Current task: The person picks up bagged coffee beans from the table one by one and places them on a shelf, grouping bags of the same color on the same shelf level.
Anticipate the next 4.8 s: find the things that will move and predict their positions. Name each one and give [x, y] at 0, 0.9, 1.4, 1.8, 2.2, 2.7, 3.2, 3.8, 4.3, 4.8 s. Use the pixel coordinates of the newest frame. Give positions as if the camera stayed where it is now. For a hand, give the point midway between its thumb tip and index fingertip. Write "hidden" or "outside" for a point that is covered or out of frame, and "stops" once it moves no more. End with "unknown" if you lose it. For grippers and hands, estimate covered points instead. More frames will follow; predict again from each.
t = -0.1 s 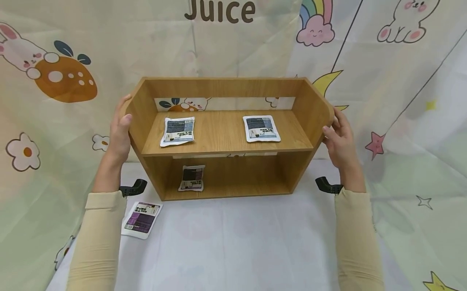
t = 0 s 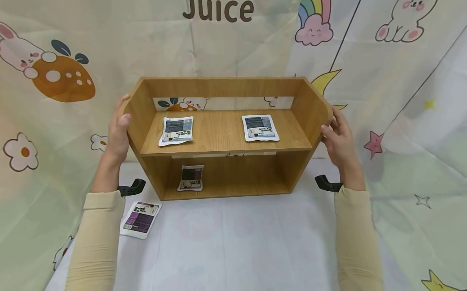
purple and white coffee bag: [141, 220] [141, 220] [141, 220] [141, 220] [140, 220] [142, 220] [147, 221] [151, 222] [151, 234] [175, 239]
left hand: [132, 105] [122, 125] [126, 171] [130, 194] [133, 208] [138, 216] [144, 214] [149, 216] [148, 228] [165, 236]

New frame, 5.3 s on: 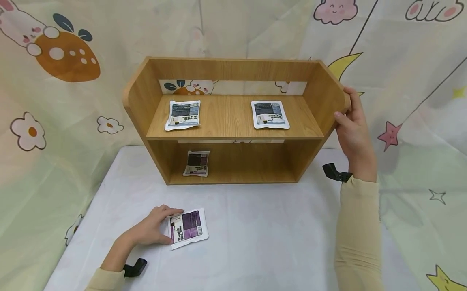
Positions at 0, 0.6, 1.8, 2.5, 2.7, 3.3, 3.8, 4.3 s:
purple and white coffee bag: [188, 228] [207, 213] [221, 206] [246, 185] [250, 178] [256, 166] [258, 163] [260, 164]
left hand: [180, 228] [205, 214] [223, 205] [248, 184] [253, 177] [258, 163] [260, 160] [262, 162]

